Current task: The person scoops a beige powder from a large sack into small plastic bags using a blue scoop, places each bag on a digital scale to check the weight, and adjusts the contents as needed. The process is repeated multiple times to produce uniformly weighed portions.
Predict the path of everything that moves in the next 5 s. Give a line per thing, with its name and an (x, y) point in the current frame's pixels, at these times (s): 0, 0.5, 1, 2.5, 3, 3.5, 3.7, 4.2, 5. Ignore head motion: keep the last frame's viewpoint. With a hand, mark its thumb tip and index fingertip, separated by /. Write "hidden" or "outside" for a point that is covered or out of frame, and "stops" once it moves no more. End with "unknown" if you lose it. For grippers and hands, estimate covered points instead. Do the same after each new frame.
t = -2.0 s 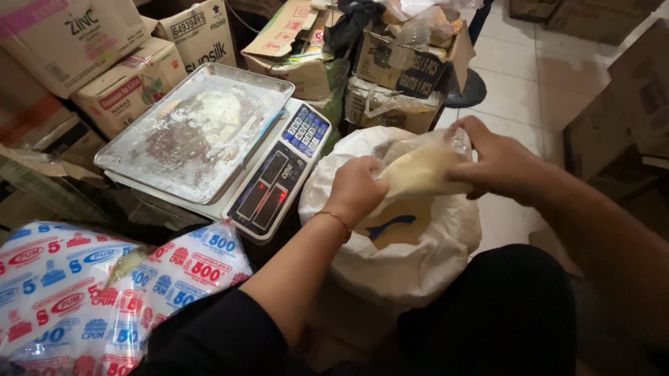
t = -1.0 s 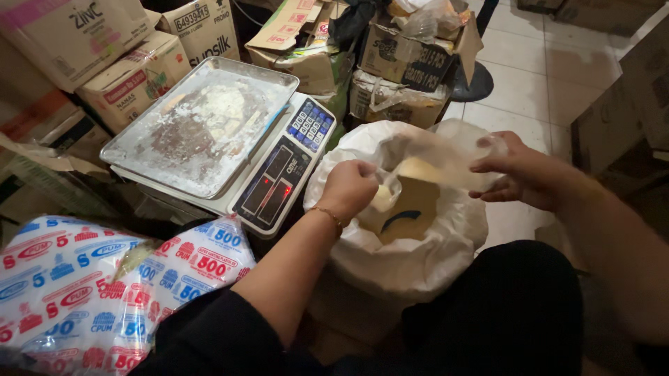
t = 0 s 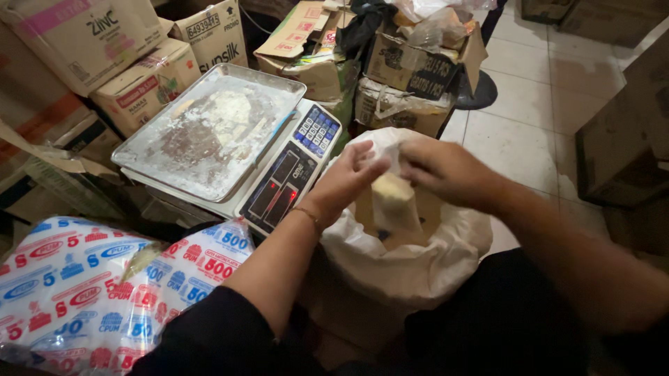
small clear plastic bag of beige powder: (394, 198) (407, 198) (420, 224) (246, 124) (204, 127) (209, 139) (185, 144) (210, 142) (210, 142)
blue plastic scoop: (384, 234) (384, 234) (384, 234) (384, 234) (384, 234) (384, 234) (384, 234) (392, 223) (384, 231)
left hand: (383, 163)/(372, 146) (415, 178)/(425, 179) (417, 192)/(424, 198) (217, 132)/(219, 128) (205, 150)/(169, 115) (182, 154)/(166, 124) (237, 152)/(226, 120) (355, 231)/(359, 204) (348, 242)/(356, 223)
right hand: (405, 174)/(415, 171) (419, 133)/(422, 137) (410, 168)/(413, 172) (247, 46)/(265, 72) (215, 93)/(221, 110) (259, 107)/(260, 121) (329, 119)/(325, 127) (395, 209)/(395, 204) (396, 224)/(399, 221)

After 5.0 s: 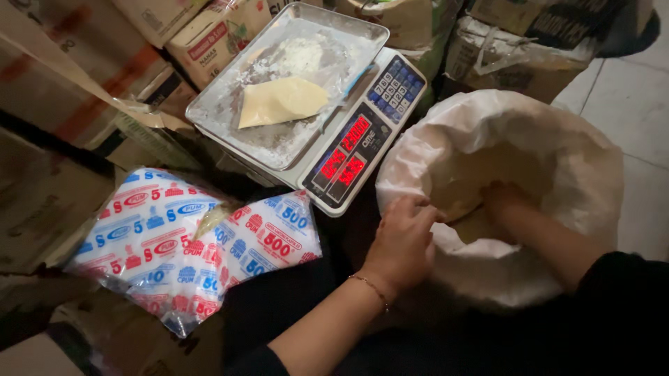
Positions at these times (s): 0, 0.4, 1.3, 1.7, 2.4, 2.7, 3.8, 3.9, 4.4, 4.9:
blue plastic scoop: (466, 214) (457, 217) (477, 202) (469, 131) (348, 94) (313, 81) (465, 221) (460, 219) (449, 216) (461, 235)
left hand: (427, 237)/(441, 217) (423, 228)/(436, 208) (417, 218)/(427, 193) (418, 220)/(425, 195) (411, 223)/(417, 196) (412, 225)/(415, 195) (426, 236)/(431, 207) (425, 236)/(430, 209) (421, 232)/(430, 207) (344, 107)/(345, 99)
right hand: (482, 208)/(486, 204) (470, 212)/(469, 213) (516, 212)/(511, 220) (526, 135)/(512, 150) (402, 69)/(405, 85) (370, 50)/(379, 52) (504, 222)/(502, 217) (497, 224)/(491, 218) (466, 218)/(462, 212) (472, 196)/(470, 190)

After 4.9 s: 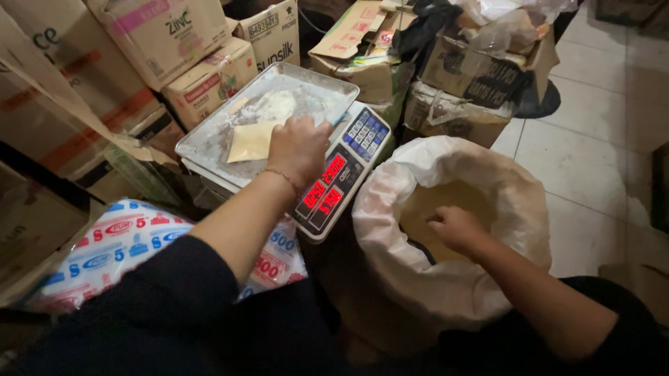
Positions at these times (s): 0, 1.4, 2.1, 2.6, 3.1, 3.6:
small clear plastic bag of beige powder: (261, 141) (410, 171) (393, 206) (387, 210) (390, 218) (386, 249)
left hand: (324, 143)/(325, 137) (381, 119)/(373, 117) (392, 189)/(381, 184) (378, 174)/(372, 174) (409, 181)/(400, 172) (419, 223)/(420, 212)
right hand: (431, 224)/(429, 220) (433, 129)/(437, 131) (413, 178)/(420, 185) (414, 183)/(417, 178) (391, 194)/(385, 182) (388, 220)/(384, 213)

